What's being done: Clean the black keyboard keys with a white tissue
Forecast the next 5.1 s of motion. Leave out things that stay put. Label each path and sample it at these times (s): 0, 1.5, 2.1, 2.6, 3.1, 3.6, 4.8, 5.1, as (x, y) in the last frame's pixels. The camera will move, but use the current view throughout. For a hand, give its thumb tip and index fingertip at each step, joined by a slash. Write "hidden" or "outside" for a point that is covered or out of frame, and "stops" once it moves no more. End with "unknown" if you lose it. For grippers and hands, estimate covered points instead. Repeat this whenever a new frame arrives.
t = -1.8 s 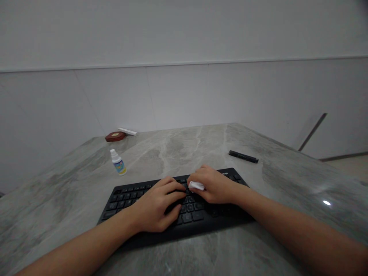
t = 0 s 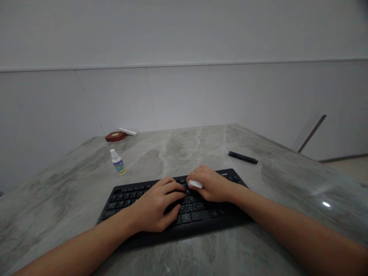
white tissue: (195, 184) (193, 186) (191, 185) (192, 185) (193, 188) (196, 191) (200, 184) (202, 187)
right hand: (193, 186)/(191, 189) (193, 188)/(188, 189) (190, 188)/(190, 192) (191, 188)/(192, 193) (193, 192)/(191, 196) (196, 194)/(194, 199) (198, 190)/(195, 188) (200, 194)/(198, 193)

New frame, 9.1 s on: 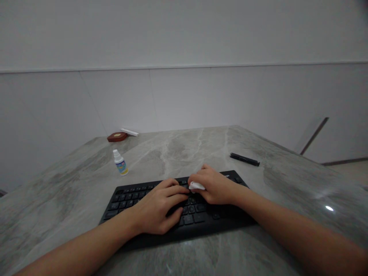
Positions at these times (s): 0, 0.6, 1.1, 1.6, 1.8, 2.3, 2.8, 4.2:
white tissue: (196, 186) (201, 184) (204, 185) (207, 183) (201, 186) (201, 187) (203, 187) (208, 181)
right hand: (197, 190)/(193, 190) (200, 188)/(199, 191) (203, 190)/(203, 191) (205, 189)/(205, 191) (202, 189)/(202, 191) (201, 193)/(201, 193) (201, 192)/(200, 194) (208, 187)/(210, 188)

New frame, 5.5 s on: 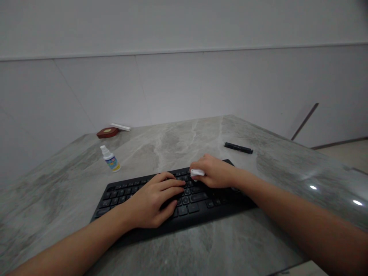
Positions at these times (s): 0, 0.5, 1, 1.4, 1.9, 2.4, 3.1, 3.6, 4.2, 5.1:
white tissue: (197, 172) (200, 172) (198, 173) (199, 173) (197, 174) (200, 172) (194, 182) (208, 158) (214, 162) (209, 176)
left hand: (174, 200)/(187, 193) (174, 201)/(187, 194) (174, 201)/(187, 193) (174, 201)/(187, 193) (174, 201)/(187, 193) (174, 201)/(187, 193) (174, 201)/(186, 193) (174, 201)/(187, 193) (179, 220)/(197, 188) (196, 187)/(202, 189)
right hand: (194, 178)/(196, 180) (198, 176)/(201, 179) (196, 177)/(198, 180) (197, 177)/(199, 180) (197, 177)/(198, 182) (198, 177)/(201, 177) (192, 184)/(192, 186) (204, 162)/(201, 159) (210, 165)/(207, 166) (209, 178)/(204, 181)

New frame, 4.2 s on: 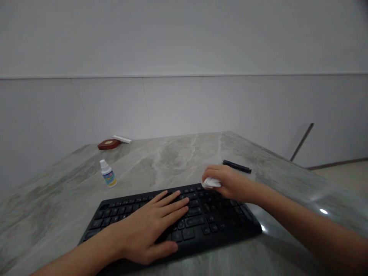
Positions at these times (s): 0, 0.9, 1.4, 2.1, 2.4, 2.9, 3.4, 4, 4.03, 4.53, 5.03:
white tissue: (211, 182) (207, 197) (205, 195) (202, 192) (192, 191) (204, 207) (206, 207) (208, 210) (207, 208) (206, 204) (199, 185)
left hand: (174, 249)/(193, 210) (192, 210)/(199, 211) (192, 210)/(198, 212) (198, 206)/(199, 192) (190, 192)/(196, 183) (202, 217)/(210, 215) (201, 207)/(210, 214) (201, 209)/(210, 217) (200, 207)/(209, 215) (200, 206)/(213, 211) (203, 191)/(198, 181)
right hand: (207, 186)/(205, 186) (206, 200)/(201, 202) (202, 199)/(202, 198) (199, 194)/(197, 193) (204, 193)/(196, 185) (205, 182)/(201, 183) (204, 185)/(201, 185) (204, 185)/(200, 186) (204, 185)/(200, 186) (206, 185)/(200, 184) (205, 189)/(194, 179)

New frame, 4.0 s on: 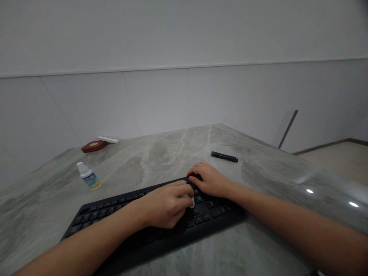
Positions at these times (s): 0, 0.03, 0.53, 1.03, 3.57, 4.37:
white tissue: (191, 202) (191, 200) (189, 196) (182, 178) (195, 190) (195, 198)
left hand: (184, 202)/(193, 208) (184, 200)/(193, 206) (182, 198)/(195, 202) (185, 183)/(181, 174) (183, 211)/(186, 207) (176, 197)/(183, 202)
right hand: (190, 178)/(187, 179) (190, 178)/(187, 179) (192, 177)/(186, 177) (188, 181)/(177, 172) (200, 197)/(192, 197) (196, 202)/(191, 204)

